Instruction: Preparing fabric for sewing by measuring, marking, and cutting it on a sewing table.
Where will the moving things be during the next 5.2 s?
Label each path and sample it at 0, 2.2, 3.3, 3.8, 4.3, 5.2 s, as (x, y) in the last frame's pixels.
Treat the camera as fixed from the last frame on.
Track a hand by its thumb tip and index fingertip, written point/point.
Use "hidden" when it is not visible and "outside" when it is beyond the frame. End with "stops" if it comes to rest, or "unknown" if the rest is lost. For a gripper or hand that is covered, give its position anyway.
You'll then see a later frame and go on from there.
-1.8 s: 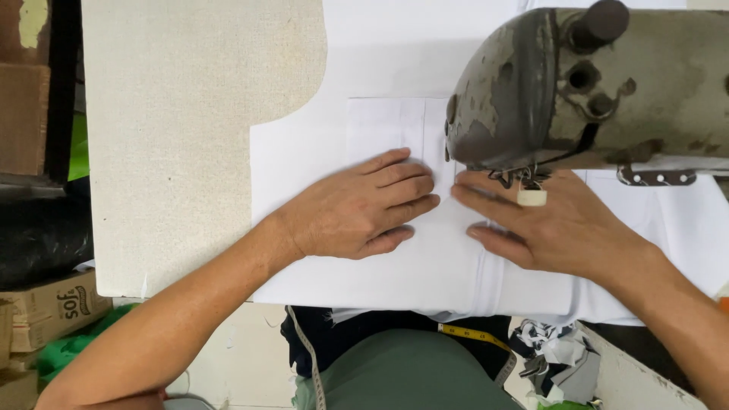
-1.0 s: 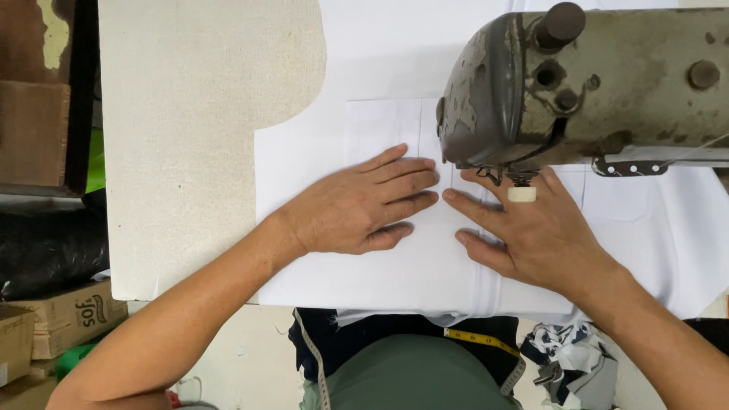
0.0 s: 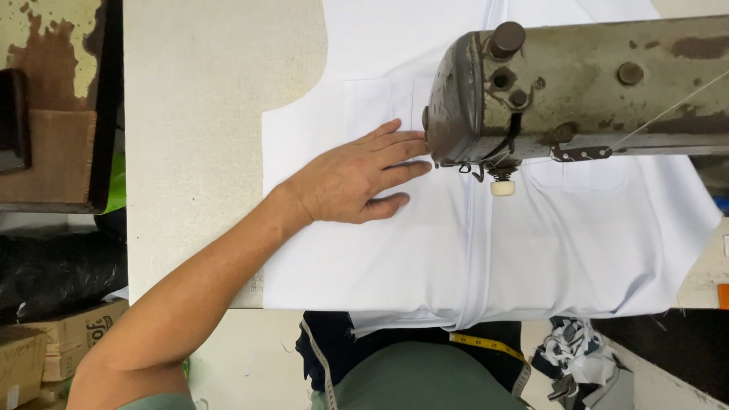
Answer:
white shirt with pockets: (467, 188) (480, 194) (426, 161) (418, 161) (417, 153) (428, 141)
left hand: (410, 198)/(430, 168) (444, 202)/(429, 160) (355, 98)/(324, 48) (369, 221)/(341, 222) (376, 195)/(376, 185) (425, 188)/(444, 172)
right hand: (581, 358)/(614, 318) (622, 320)/(676, 267) (465, 278)/(506, 213) (440, 199)/(456, 204) (435, 210)/(442, 236) (447, 190)/(441, 210)

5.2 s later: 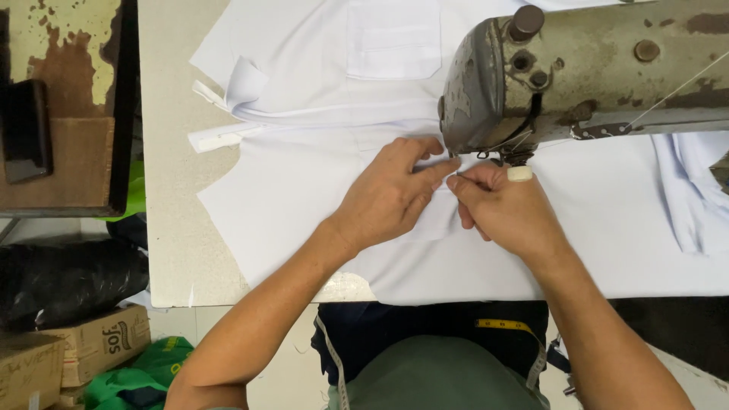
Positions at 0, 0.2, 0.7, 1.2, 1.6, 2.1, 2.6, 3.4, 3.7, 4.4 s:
white shirt with pockets: (439, 134) (439, 136) (437, 143) (429, 157) (417, 164) (417, 154) (421, 148) (432, 146) (424, 154) (416, 159)
left hand: (438, 180)/(456, 164) (444, 190)/(460, 169) (435, 196)/(456, 180) (400, 223)/(402, 173) (370, 227)/(369, 170) (328, 211)/(316, 169) (362, 188)/(353, 191) (379, 208)/(380, 163) (367, 210)/(374, 166) (351, 240)/(350, 172)
right hand: (459, 182)/(454, 202) (456, 194)/(456, 210) (461, 222)/(457, 233) (444, 227)/(449, 191) (441, 227)/(443, 197) (448, 234)/(448, 200) (446, 237)/(444, 201) (457, 246)/(451, 206) stops

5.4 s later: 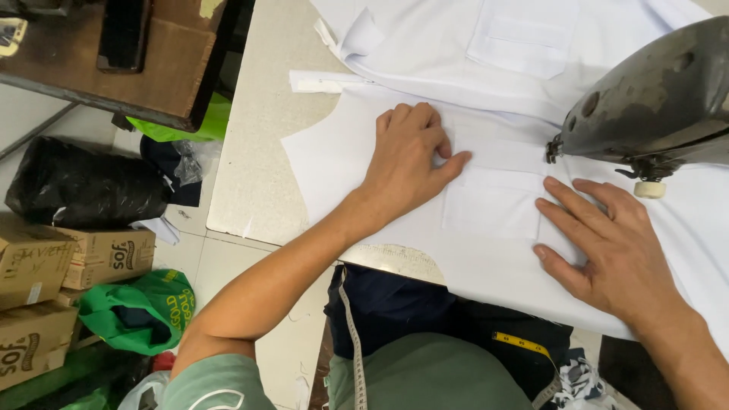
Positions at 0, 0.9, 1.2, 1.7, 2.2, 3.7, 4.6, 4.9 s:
white shirt with pockets: (530, 142) (550, 142) (550, 132) (546, 131) (550, 126) stops
left hand: (468, 155)/(441, 164) (523, 225)/(537, 193) (520, 238)/(545, 193) (521, 229)/(546, 184) (522, 220)/(550, 185) (521, 189)/(545, 151) (469, 184)/(477, 123) (472, 181)/(504, 135)
right hand: (536, 246)/(540, 203) (543, 246)/(545, 201) (550, 244)/(550, 201) (547, 237)/(552, 192) (552, 230)/(554, 184) (555, 223)/(551, 198) (555, 217)/(548, 195) (558, 210)/(551, 197)

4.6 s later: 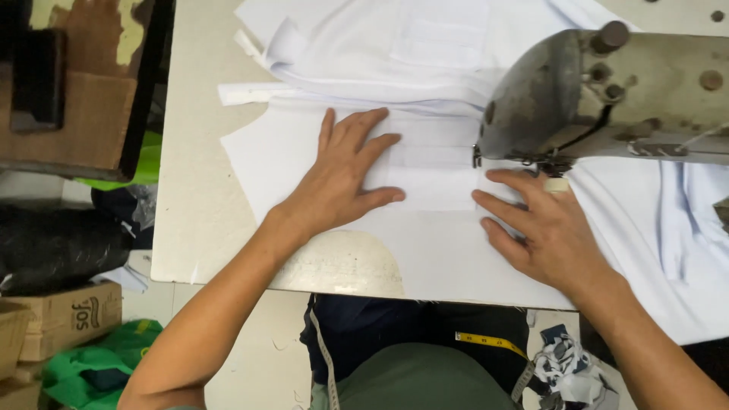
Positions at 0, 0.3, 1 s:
left hand: (404, 197)/(400, 139) (406, 194)/(424, 147) (442, 210)/(438, 193)
right hand: (486, 218)/(476, 198) (488, 210)/(481, 198) (477, 199)/(480, 188)

